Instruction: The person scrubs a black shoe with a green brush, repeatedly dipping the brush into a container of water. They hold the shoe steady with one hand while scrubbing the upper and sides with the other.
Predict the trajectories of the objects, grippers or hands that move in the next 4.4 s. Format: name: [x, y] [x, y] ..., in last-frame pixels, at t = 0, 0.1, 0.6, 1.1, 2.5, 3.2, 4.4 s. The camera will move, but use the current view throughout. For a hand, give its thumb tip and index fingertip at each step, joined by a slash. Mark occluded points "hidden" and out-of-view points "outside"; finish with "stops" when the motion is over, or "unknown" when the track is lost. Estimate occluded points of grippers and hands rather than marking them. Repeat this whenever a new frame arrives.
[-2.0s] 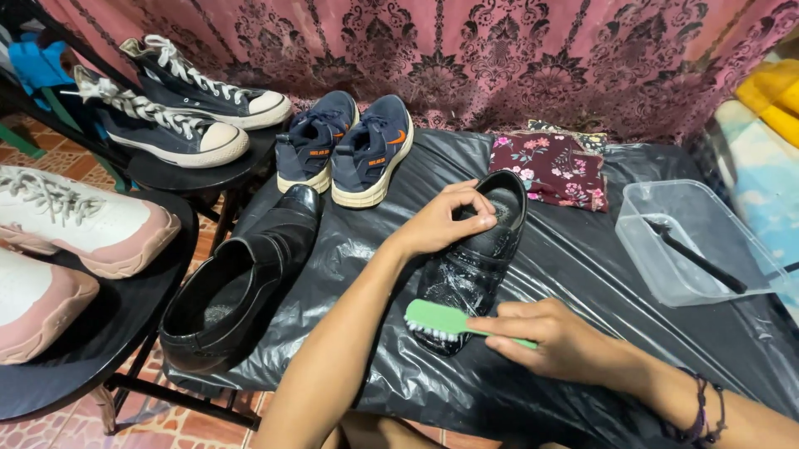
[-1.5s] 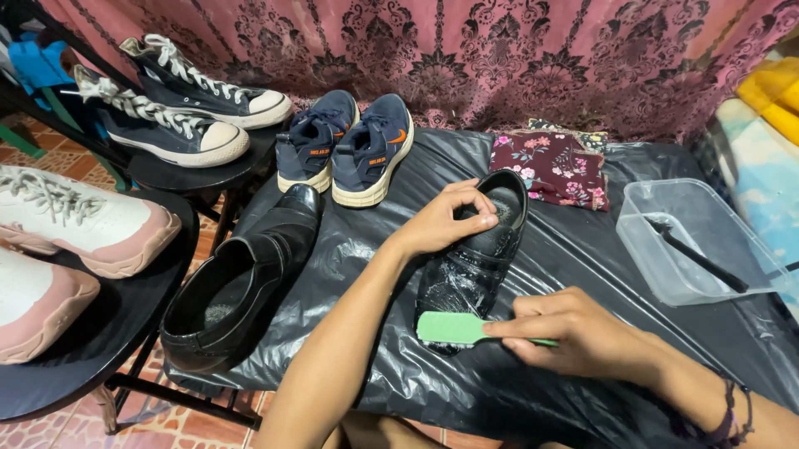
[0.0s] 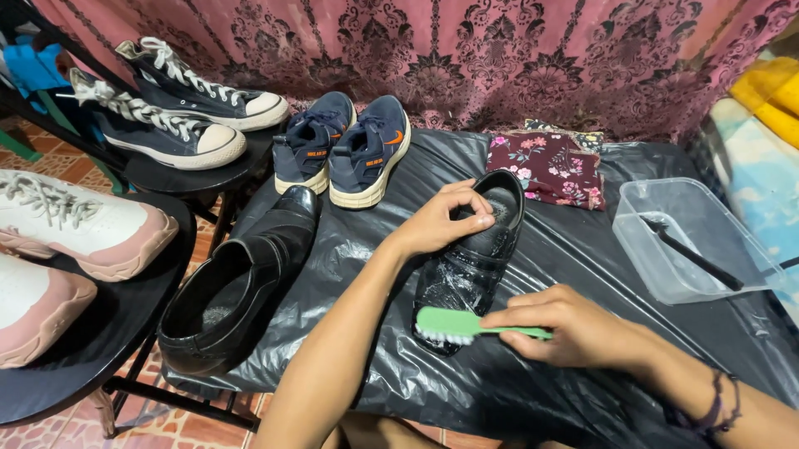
black leather dress shoe: [471, 263] [472, 264] [468, 266] [453, 237] [450, 233] stops
green scrub brush: [471, 324] [489, 327] [481, 319] [480, 275] [473, 305] [500, 257] [488, 272]
left hand: [489, 222]/[481, 223] [491, 223]/[485, 230] [490, 212]/[476, 230] [436, 173]/[447, 196] [419, 172]/[432, 197] [421, 173]/[439, 190] [418, 173]/[436, 190]
right hand: [501, 338]/[476, 326] [523, 337]/[497, 329] [514, 333]/[493, 321] [514, 301]/[495, 279] [489, 335]/[480, 306] [511, 285]/[506, 259] [502, 306]/[493, 274]

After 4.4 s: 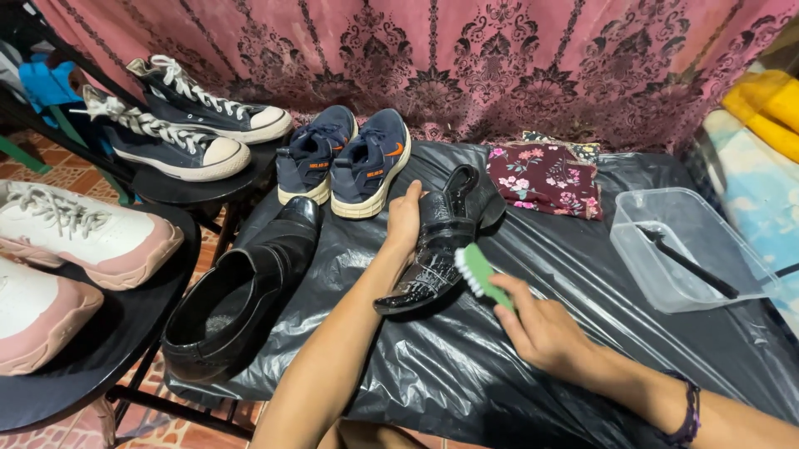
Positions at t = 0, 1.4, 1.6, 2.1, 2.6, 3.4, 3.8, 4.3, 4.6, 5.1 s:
green scrub brush: [487, 278] [476, 290] [491, 262] [466, 297] [479, 275] [489, 268] [489, 266] [481, 274] [478, 280] [481, 271]
left hand: [417, 182]/[435, 198] [440, 185]/[455, 199] [434, 184]/[447, 199] [424, 183]/[439, 200] [428, 182]/[443, 200] [430, 183]/[442, 206] [430, 182]/[442, 204] [430, 182]/[438, 210] [433, 183]/[442, 208] [434, 182]/[447, 206]
right hand: [501, 312]/[492, 280] [509, 312]/[480, 293] [519, 290]/[497, 267] [501, 330]/[477, 299] [511, 309]/[488, 278] [510, 303]/[496, 271] [509, 302]/[495, 268] [505, 313]/[488, 277] [505, 316]/[485, 283] [504, 313]/[489, 276]

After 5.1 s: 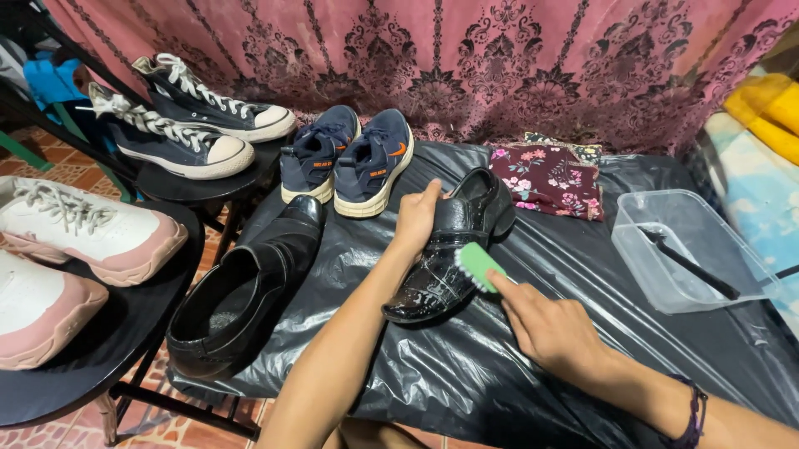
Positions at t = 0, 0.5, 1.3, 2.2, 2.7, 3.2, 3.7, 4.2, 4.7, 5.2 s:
black leather dress shoe: [456, 242] [473, 265] [473, 265] [481, 271] [488, 273] stops
green scrub brush: [484, 268] [471, 302] [486, 294] [470, 298] [474, 305] [475, 306] [497, 305] [482, 321] [516, 312] [501, 338]
left hand: [438, 180]/[451, 204] [476, 196]/[483, 219] [486, 211]/[490, 211] [501, 253]/[471, 238] [505, 253]/[490, 241] [507, 254]/[479, 247] stops
right hand: [507, 311]/[492, 273] [502, 333]/[478, 306] [502, 311]/[504, 304] [501, 328]/[481, 301] [503, 331]/[498, 319] [504, 326]/[501, 317] [527, 330]/[516, 307] [515, 340]/[499, 323] [554, 335]/[538, 314] [550, 356]/[507, 335]

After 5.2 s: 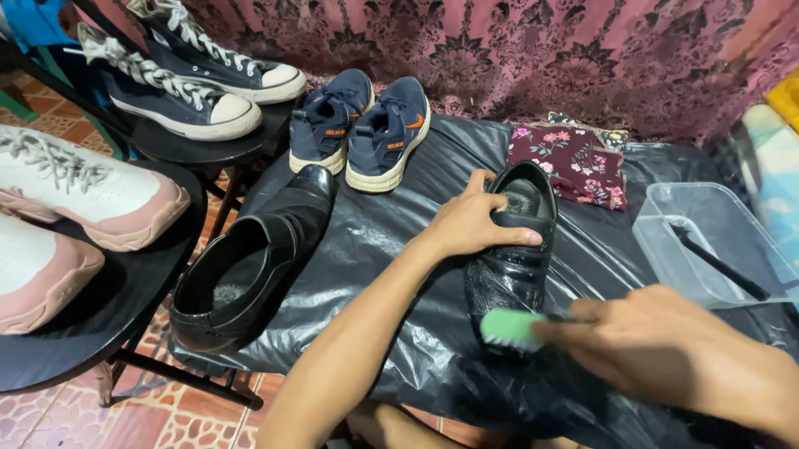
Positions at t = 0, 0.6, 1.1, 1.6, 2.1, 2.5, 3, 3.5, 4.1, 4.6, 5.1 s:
green scrub brush: [522, 328] [513, 305] [532, 278] [520, 281] [519, 286] [516, 317] [496, 294] [509, 284] [498, 288] [496, 307] [495, 307]
right hand: [573, 350]/[528, 326] [550, 324]/[547, 322] [594, 324]/[541, 280] [570, 313]/[529, 285] [565, 318]/[529, 290] [573, 351]/[528, 319] [552, 322]/[504, 294] [566, 317]/[519, 289] [550, 321]/[506, 292] [554, 342]/[503, 306] [557, 350]/[505, 309]

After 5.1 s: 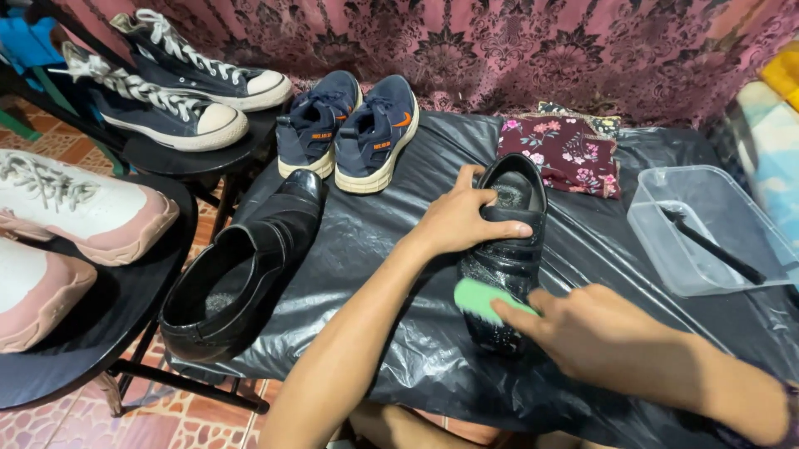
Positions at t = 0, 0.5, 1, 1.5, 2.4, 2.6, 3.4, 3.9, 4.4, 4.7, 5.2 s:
green scrub brush: [487, 301] [474, 261] [474, 262] [499, 300] [476, 262] [502, 292] [491, 265] [524, 279] [495, 275] [508, 273] [502, 291]
right hand: [550, 341]/[497, 302] [513, 288]/[479, 262] [506, 283]/[492, 272] [552, 326]/[517, 310] [520, 292]/[492, 271] [540, 323]/[526, 308] [538, 298]/[501, 267] [577, 318]/[543, 291] [519, 301]/[493, 263] [535, 301]/[508, 264] [525, 314]/[501, 280]

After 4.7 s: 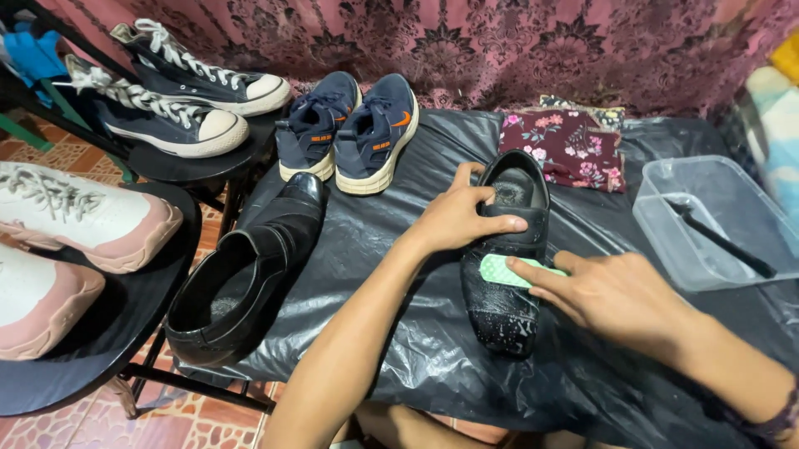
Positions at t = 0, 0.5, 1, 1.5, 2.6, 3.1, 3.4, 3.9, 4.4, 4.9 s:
black leather dress shoe: [506, 248] [506, 251] [507, 252] [506, 252] [503, 249] [493, 248] [487, 242] stops
green scrub brush: [509, 272] [504, 289] [506, 291] [507, 296] [555, 328] [529, 310] [511, 290] [505, 289] [496, 313] [494, 301]
left hand: [524, 224]/[479, 221] [523, 223]/[490, 222] [525, 225]/[488, 222] [524, 224]/[482, 221] [514, 220]/[478, 220] [493, 207]/[459, 211] [479, 198]/[450, 207] [467, 189]/[454, 206] stops
right hand: [537, 299]/[509, 263] [528, 313]/[503, 278] [530, 313]/[500, 282] [532, 320]/[502, 285] [577, 344]/[535, 320] [550, 328]/[513, 297] [533, 315]/[503, 276] [530, 316]/[507, 281] [522, 335]/[497, 301] [521, 323]/[498, 289]

